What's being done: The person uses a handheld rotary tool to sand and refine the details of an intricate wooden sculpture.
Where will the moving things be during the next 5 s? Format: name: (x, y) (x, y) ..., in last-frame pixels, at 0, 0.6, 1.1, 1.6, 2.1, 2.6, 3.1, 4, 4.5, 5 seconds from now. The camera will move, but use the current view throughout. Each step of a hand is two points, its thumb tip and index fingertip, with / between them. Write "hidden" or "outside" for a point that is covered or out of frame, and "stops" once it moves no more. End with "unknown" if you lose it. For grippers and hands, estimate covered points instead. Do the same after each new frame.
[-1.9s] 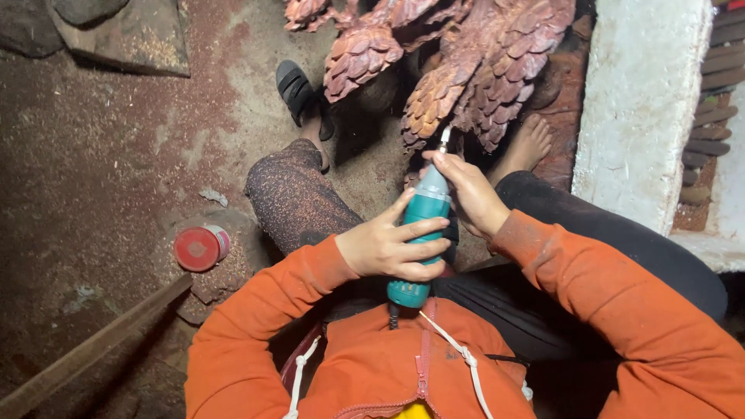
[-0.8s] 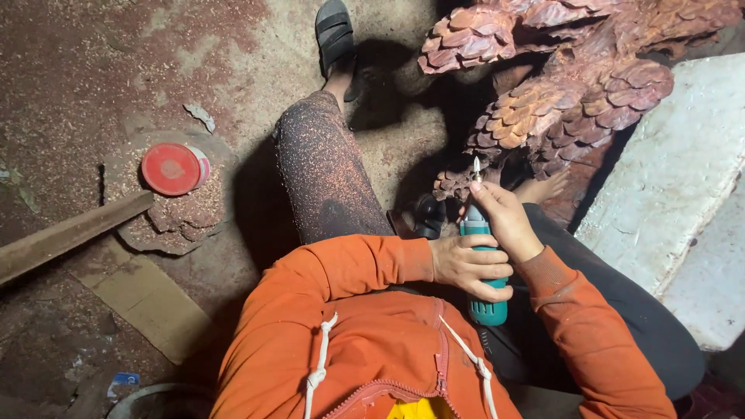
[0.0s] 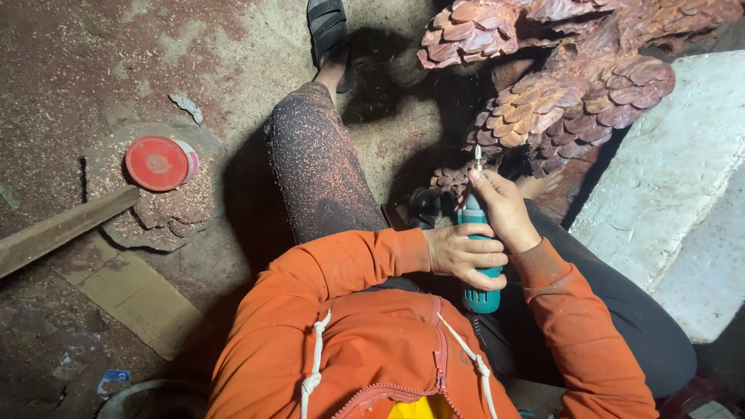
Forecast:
teal handheld rotary tool: (476, 240) (476, 239) (468, 243) (459, 237) (461, 236) (467, 238) (502, 259) (505, 238) (498, 240) (496, 237)
left hand: (502, 272)/(504, 277) (503, 272)/(503, 277) (491, 275)/(492, 282) (473, 274)/(478, 276) (478, 272)/(482, 274) (470, 287)/(489, 276) (530, 293)/(531, 301) (533, 272)/(535, 277) (523, 267)/(527, 274) (524, 266)/(526, 273)
right hand: (470, 171)/(466, 195) (465, 172)/(463, 198) (462, 179)/(457, 205) (461, 170)/(457, 197) (460, 171)/(455, 197) (466, 172)/(461, 197) (491, 191)/(485, 216) (495, 173)/(495, 195) (479, 179)/(479, 198) (479, 175)/(478, 196)

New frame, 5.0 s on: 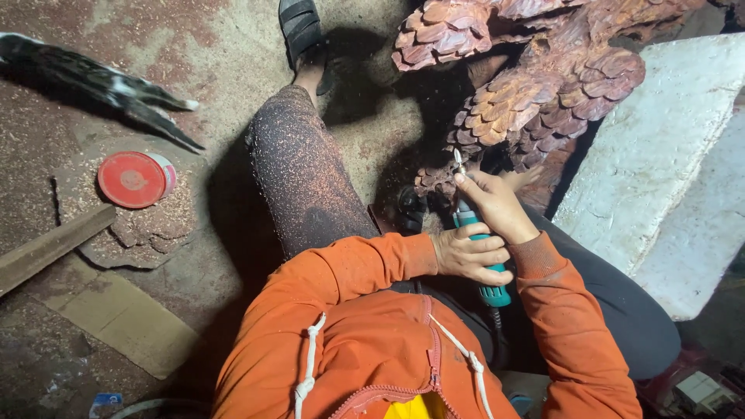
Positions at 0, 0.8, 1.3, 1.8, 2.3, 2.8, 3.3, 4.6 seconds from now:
teal handheld rotary tool: (478, 237) (485, 243) (488, 242) (512, 250) (514, 243) (511, 242) (506, 241) (477, 238)
left hand: (507, 265)/(509, 271) (502, 262)/(516, 275) (512, 272)/(518, 281) (544, 276)/(549, 283) (548, 266)/(551, 272) (544, 264)/(547, 272) (536, 263)/(537, 274) (507, 264)/(509, 273)
right hand: (458, 177)/(459, 197) (478, 180)/(476, 195) (478, 180)/(471, 192) (483, 179)/(480, 203) (482, 173)/(483, 202) (476, 173)/(482, 202) (474, 175)/(475, 199) (455, 176)/(451, 193)

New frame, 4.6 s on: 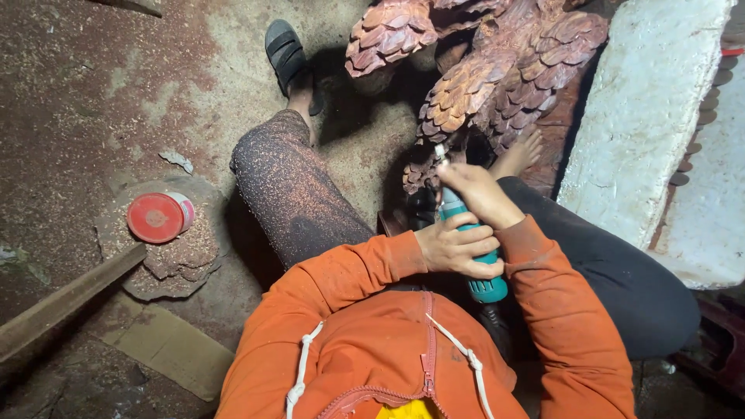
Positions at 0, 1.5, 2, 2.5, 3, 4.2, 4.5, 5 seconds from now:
teal handheld rotary tool: (467, 230) (434, 257) (433, 258) (436, 256) (392, 176) (388, 168) (384, 173) (379, 177)
left hand: (499, 252)/(502, 261) (467, 272)/(469, 280) (466, 272)/(469, 280) (468, 271)/(472, 280) (372, 212)/(368, 176) (413, 192)/(376, 153) (411, 197)/(370, 155) (400, 202)/(361, 161)
right hand: (435, 173)/(438, 190) (403, 204)/(402, 216) (400, 205)/(400, 218) (404, 201)/(405, 215) (377, 99)/(371, 122) (380, 86)/(373, 118) (375, 92)/(368, 125) (374, 97)/(366, 128)

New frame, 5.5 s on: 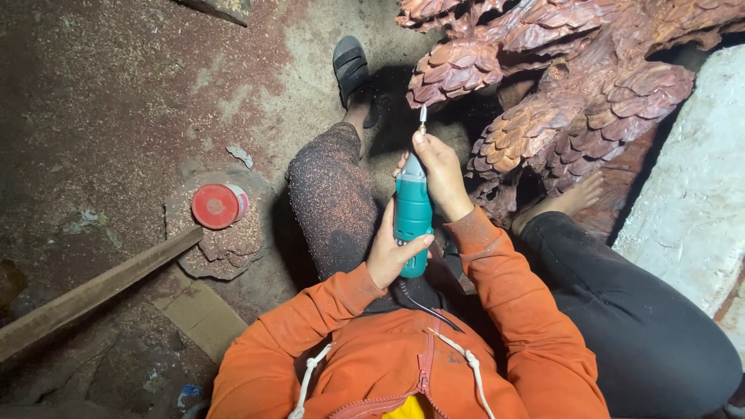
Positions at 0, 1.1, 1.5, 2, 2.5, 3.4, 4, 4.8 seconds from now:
teal handheld rotary tool: (413, 205) (388, 195) (378, 203) (388, 199) (379, 201) (390, 194) (403, 187) (422, 186)
left hand: (430, 236)/(401, 189) (399, 234)/(380, 169) (389, 240)/(367, 179) (401, 236)/(371, 172) (392, 233)/(363, 172) (407, 234)/(380, 161) (420, 223)/(391, 157) (438, 220)/(404, 155)
right hand: (412, 134)/(400, 160) (420, 126)/(400, 125) (398, 136)/(379, 141) (403, 130)/(390, 145) (394, 128)/(380, 137) (415, 125)/(392, 132) (425, 121)/(412, 137) (442, 106)/(420, 117)

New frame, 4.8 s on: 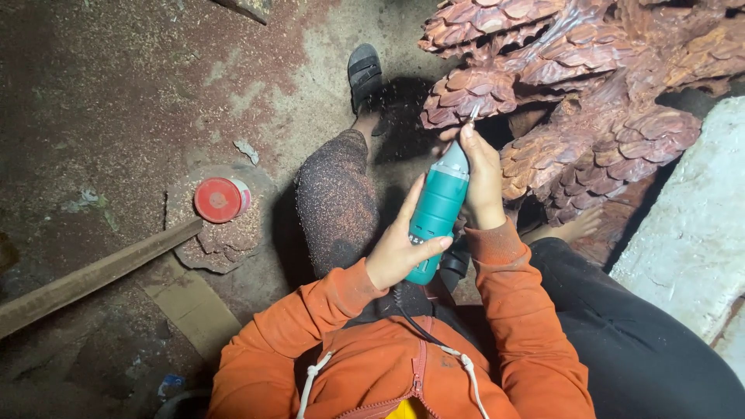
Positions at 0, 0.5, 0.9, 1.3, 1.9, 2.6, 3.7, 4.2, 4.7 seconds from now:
teal handheld rotary tool: (441, 204) (544, 221) (534, 185) (520, 165) (533, 160) (539, 156) (540, 153) (545, 154) (550, 163)
left hand: (456, 239)/(427, 171) (567, 242)/(597, 258) (569, 182)/(581, 186) (551, 148)/(559, 152) (560, 137)/(569, 140) (567, 137)/(574, 140) (565, 130)/(573, 135) (569, 137)/(575, 140) (578, 152)/(584, 156)
right hand: (471, 129)/(446, 136) (519, 126)/(505, 153) (496, 118)/(490, 145) (472, 113)/(475, 140) (480, 110)/(484, 135) (487, 107)/(489, 133) (490, 103)/(494, 129) (498, 102)/(498, 119) (511, 105)/(510, 125)

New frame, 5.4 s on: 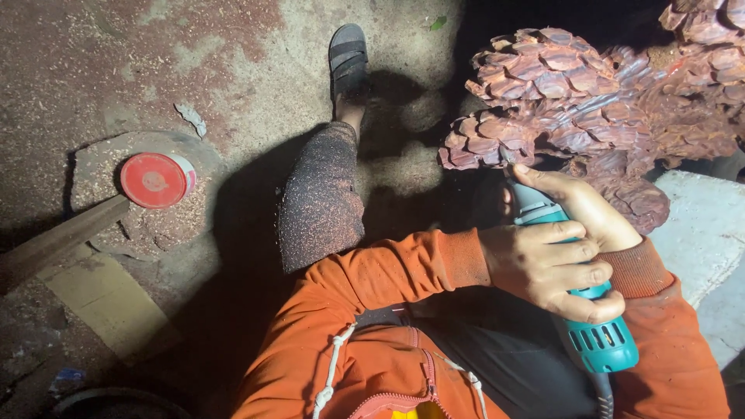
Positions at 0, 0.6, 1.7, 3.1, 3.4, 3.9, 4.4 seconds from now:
teal handheld rotary tool: (563, 263) (582, 265) (585, 262) (556, 256) (564, 255) (562, 258) (574, 267)
left hand: (604, 271)/(617, 292) (626, 272)/(640, 293) (625, 272)/(645, 291) (599, 266)/(610, 285) (607, 266)/(614, 286) (606, 268)/(617, 287) (615, 284)/(624, 301)
right hand: (523, 171)/(515, 196) (537, 171)/(526, 199) (551, 162)/(536, 196) (521, 168)/(503, 182) (528, 157)/(516, 188) (524, 168)/(513, 191) (541, 177)/(527, 205)

